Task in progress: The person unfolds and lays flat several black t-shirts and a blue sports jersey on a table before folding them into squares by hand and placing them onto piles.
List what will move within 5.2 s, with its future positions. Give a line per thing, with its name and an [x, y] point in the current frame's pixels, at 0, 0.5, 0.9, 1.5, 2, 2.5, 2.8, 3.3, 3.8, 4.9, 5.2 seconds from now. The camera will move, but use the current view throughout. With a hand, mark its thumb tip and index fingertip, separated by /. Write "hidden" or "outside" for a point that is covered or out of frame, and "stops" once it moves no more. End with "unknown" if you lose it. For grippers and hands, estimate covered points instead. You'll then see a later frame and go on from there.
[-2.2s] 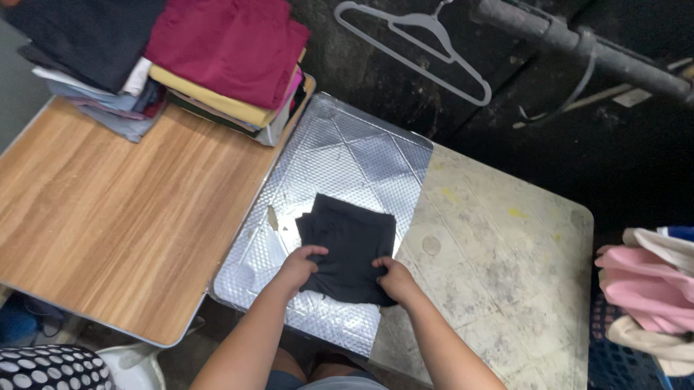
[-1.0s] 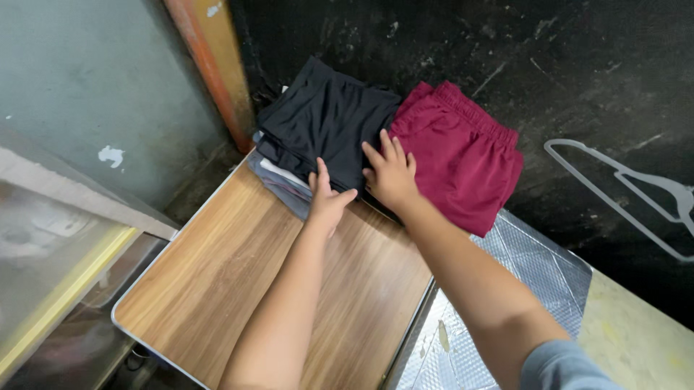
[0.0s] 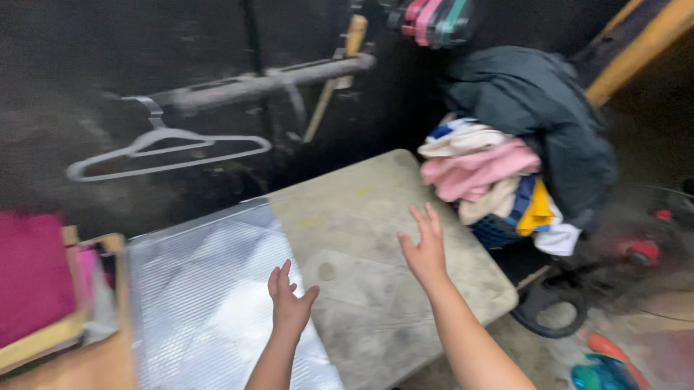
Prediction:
plain black t-shirt: [510, 92] [545, 95] [573, 124] [532, 283] outside outside outside outside outside outside [379, 314]
left hand: [318, 289]/[286, 262] [468, 239]/[455, 215] [518, 180]/[519, 182] [503, 268]/[500, 277] [511, 351]/[523, 341] [540, 360]/[574, 348] outside outside outside outside [196, 385]/[192, 384]
right hand: [401, 235]/[412, 207] [569, 147]/[597, 127] [552, 198]/[559, 195] [527, 269]/[542, 231] [530, 361]/[516, 310] outside outside outside outside [600, 311]/[589, 301] [547, 233]/[545, 230]

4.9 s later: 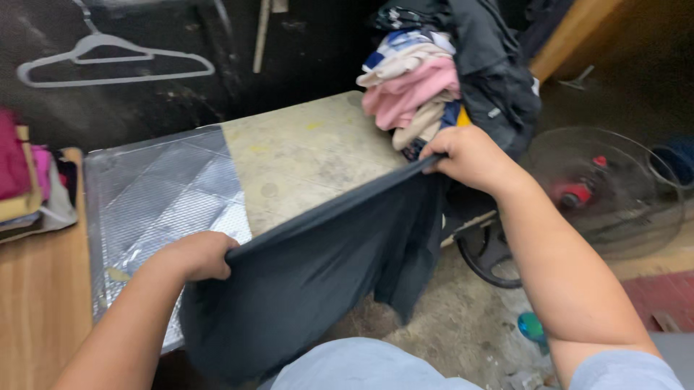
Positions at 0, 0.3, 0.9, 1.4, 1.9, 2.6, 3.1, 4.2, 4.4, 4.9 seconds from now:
plain black t-shirt: [314, 271] [231, 150] [238, 231] [243, 236] [236, 226] [255, 218] outside [240, 143] [205, 69] [220, 138]
left hand: [224, 275]/[238, 256] [82, 214]/[75, 209] [177, 298]/[175, 290] [183, 243]/[186, 236] [197, 260]/[203, 237] [140, 285]/[148, 274] outside [127, 187]/[129, 184] [41, 53]/[30, 38] [112, 222]/[122, 213]
right hand: [435, 169]/[425, 159] [389, 95]/[381, 87] [332, 242]/[327, 236] [281, 208]/[272, 205] [295, 222]/[295, 214] [369, 217]/[371, 212] outside [351, 139]/[344, 133] [383, 35]/[374, 10] [375, 159]/[361, 151]

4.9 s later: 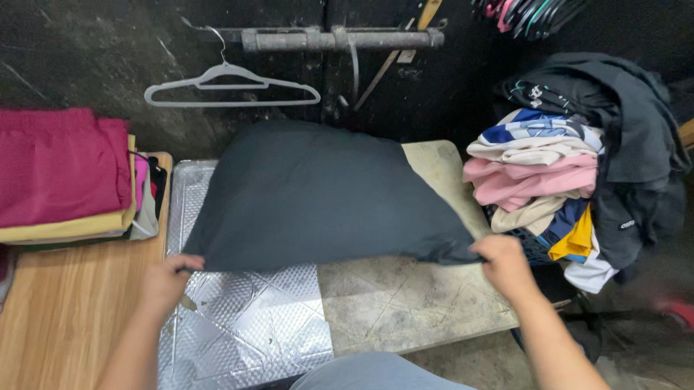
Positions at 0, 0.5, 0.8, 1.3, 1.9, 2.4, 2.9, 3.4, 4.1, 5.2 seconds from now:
plain black t-shirt: [320, 200] [314, 239] [314, 271] [306, 237] [315, 239] [314, 242] [317, 278] [319, 280] [327, 272] [312, 276]
left hand: [190, 271]/[202, 262] [203, 350]/[200, 337] [190, 385]/[190, 375] [202, 280]/[170, 271] [187, 296]/[179, 281] [190, 321]/[195, 306] [215, 333]/[206, 312] [377, 243]/[361, 232] [381, 262]/[383, 250] [203, 285]/[196, 278]
right hand: [489, 261]/[474, 249] [442, 321]/[429, 316] [463, 337]/[445, 324] [416, 224]/[422, 200] [452, 251]/[449, 247] [450, 253]/[443, 253] [447, 291]/[444, 285] [414, 222]/[417, 211] [444, 253]/[438, 248] [399, 235]/[400, 237]

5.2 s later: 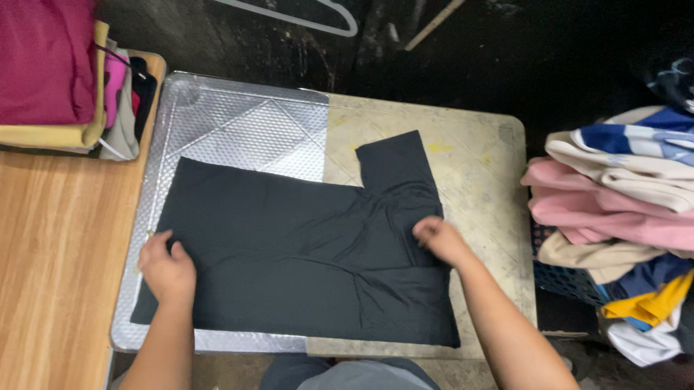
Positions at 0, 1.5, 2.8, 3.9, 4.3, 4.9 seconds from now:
plain black t-shirt: [304, 260] [300, 291] [294, 287] [303, 287] [298, 294] [362, 297]
left hand: [177, 245]/[170, 236] [249, 293]/[256, 282] [398, 303]/[397, 264] [178, 275]/[142, 265] [198, 279]/[180, 258] [281, 295]/[267, 270]
right hand: [417, 232]/[416, 233] [444, 299]/[454, 286] [444, 246]/[447, 248] [369, 293]/[379, 265] [323, 321]/[337, 285] [346, 307]/[348, 278]

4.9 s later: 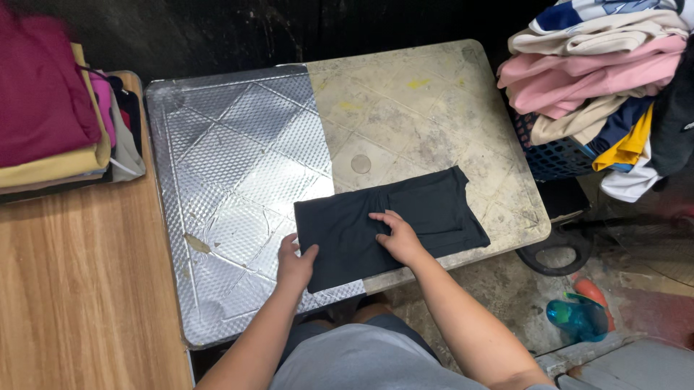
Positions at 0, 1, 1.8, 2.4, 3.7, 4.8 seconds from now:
plain black t-shirt: [388, 227] [426, 212] [424, 216] [328, 176] [281, 267] outside
left hand: [318, 247]/[297, 233] [403, 247]/[394, 227] [410, 206]/[399, 205] [363, 196]/[364, 163] [269, 316]/[253, 290] outside
right hand: [378, 240]/[371, 216] [393, 228]/[387, 210] [446, 220]/[451, 193] [434, 209]/[437, 180] [300, 261]/[284, 237] outside

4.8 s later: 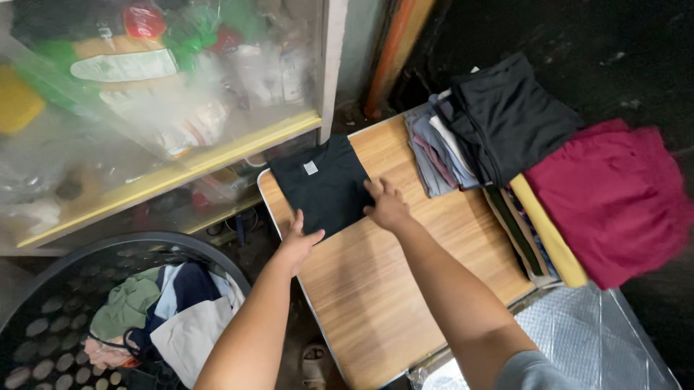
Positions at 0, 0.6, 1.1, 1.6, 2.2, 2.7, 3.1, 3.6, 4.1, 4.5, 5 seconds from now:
left hand: [321, 233]/[298, 213] [332, 276]/[315, 251] [396, 358]/[392, 323] outside outside outside outside outside outside outside outside
right hand: [367, 212]/[368, 183] [374, 267]/[389, 233] [455, 382]/[492, 359] outside unknown

